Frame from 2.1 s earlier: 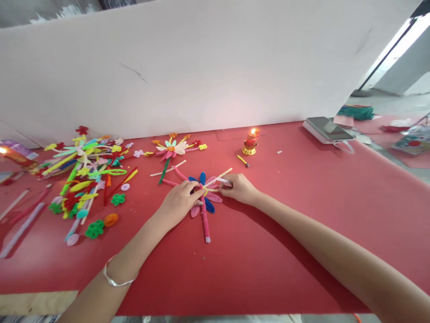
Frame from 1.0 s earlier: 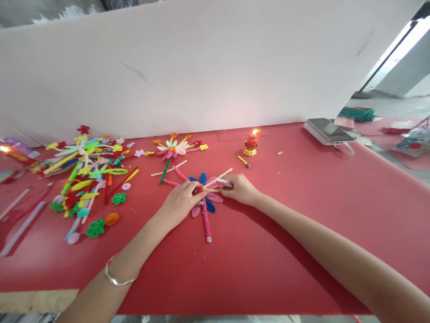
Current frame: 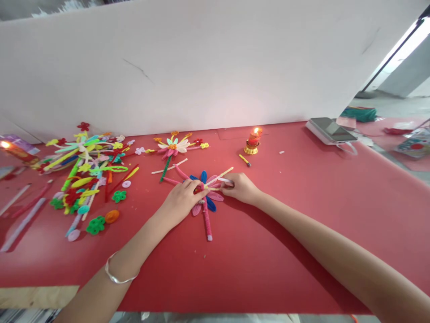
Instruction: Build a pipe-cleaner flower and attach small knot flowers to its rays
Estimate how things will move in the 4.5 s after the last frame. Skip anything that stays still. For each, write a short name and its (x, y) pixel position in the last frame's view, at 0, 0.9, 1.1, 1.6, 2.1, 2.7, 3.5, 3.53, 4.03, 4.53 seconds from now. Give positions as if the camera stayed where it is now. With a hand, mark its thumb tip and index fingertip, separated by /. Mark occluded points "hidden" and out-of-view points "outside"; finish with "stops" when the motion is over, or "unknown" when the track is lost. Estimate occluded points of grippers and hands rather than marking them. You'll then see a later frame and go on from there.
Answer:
thin red pipe-cleaner stick: (126, 177) (126, 177) (126, 177) (126, 177) (126, 177) (126, 177) (124, 175) (124, 175) (123, 174) (129, 157)
left hand: (198, 195)/(208, 191) (201, 195)/(208, 191) (201, 195)/(208, 191) (200, 196)/(209, 191) (200, 195)/(208, 192) (199, 196)/(209, 191) (157, 170)/(159, 165) (147, 168)/(148, 164) (123, 176)/(121, 181) (128, 170)/(131, 166)

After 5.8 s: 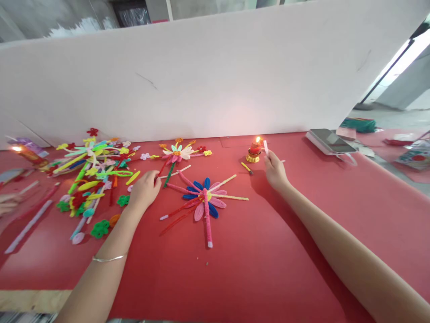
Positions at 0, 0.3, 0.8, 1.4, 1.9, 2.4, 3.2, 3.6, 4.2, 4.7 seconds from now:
right hand: (265, 158)/(259, 152) (263, 158)/(264, 156) stops

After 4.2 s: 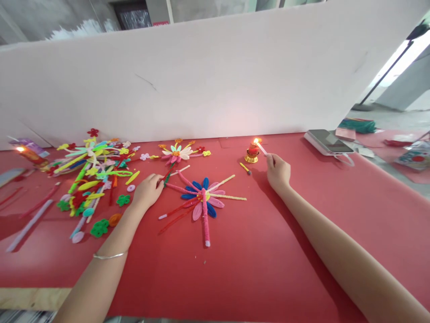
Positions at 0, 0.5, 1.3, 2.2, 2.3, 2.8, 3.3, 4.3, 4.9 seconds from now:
right hand: (270, 156)/(264, 157) (268, 156)/(264, 157) (267, 157)/(265, 156) (266, 158)/(269, 156) (267, 157)/(269, 156) (275, 156)/(271, 153) stops

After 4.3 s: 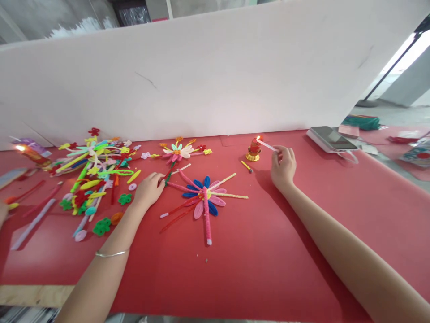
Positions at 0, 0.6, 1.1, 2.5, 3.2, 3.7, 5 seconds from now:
white glue stick: (267, 145) (267, 145) (267, 146) (225, 171) (215, 186) (217, 186) (227, 185)
thin red pipe-cleaner stick: (169, 171) (168, 171) (168, 171) (201, 180) (207, 188) (208, 190) (213, 191)
left hand: (163, 181)/(165, 178) (162, 181)/(165, 178) (162, 181)/(165, 178) (197, 189)/(198, 192) (203, 196)/(200, 204) (205, 198)/(202, 206) (205, 201)/(207, 201)
right hand: (277, 153)/(273, 150) (277, 153)/(272, 150) (277, 153)/(273, 149) (229, 171)/(223, 175) (223, 186)/(222, 194) (224, 186)/(225, 194) (225, 185)/(235, 194)

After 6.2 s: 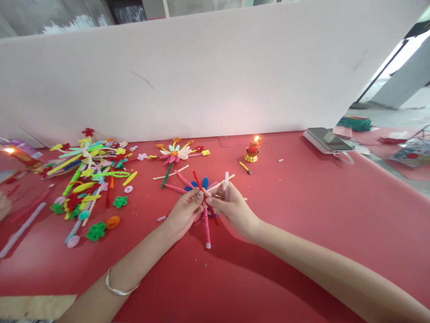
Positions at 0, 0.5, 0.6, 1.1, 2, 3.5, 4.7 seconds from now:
white glue stick: (227, 182) (241, 164) (239, 164) (229, 176) (224, 182) (220, 188) (218, 188)
thin red pipe-cleaner stick: (200, 186) (217, 174) (217, 175) (215, 187) (213, 191) stops
left hand: (206, 193)/(207, 198) (205, 202)/(209, 202) (203, 208)/(208, 210) (201, 204)/(204, 202) stops
right hand: (208, 199)/(219, 195) (228, 180)/(238, 176) (229, 179)/(238, 176) (227, 191)/(227, 187) (227, 195)/(226, 193) stops

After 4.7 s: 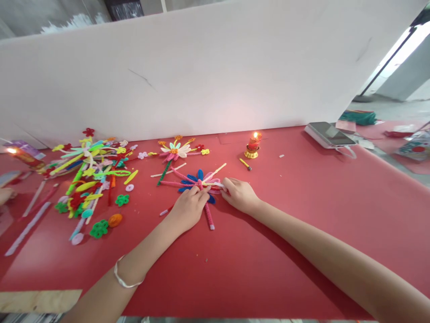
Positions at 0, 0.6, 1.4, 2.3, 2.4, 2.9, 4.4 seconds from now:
right hand: (225, 189)/(226, 192) (225, 189)/(226, 192) (224, 189)/(226, 192) (225, 189)/(224, 191) (225, 189)/(222, 191) (223, 190)/(217, 191) (222, 190)/(216, 191)

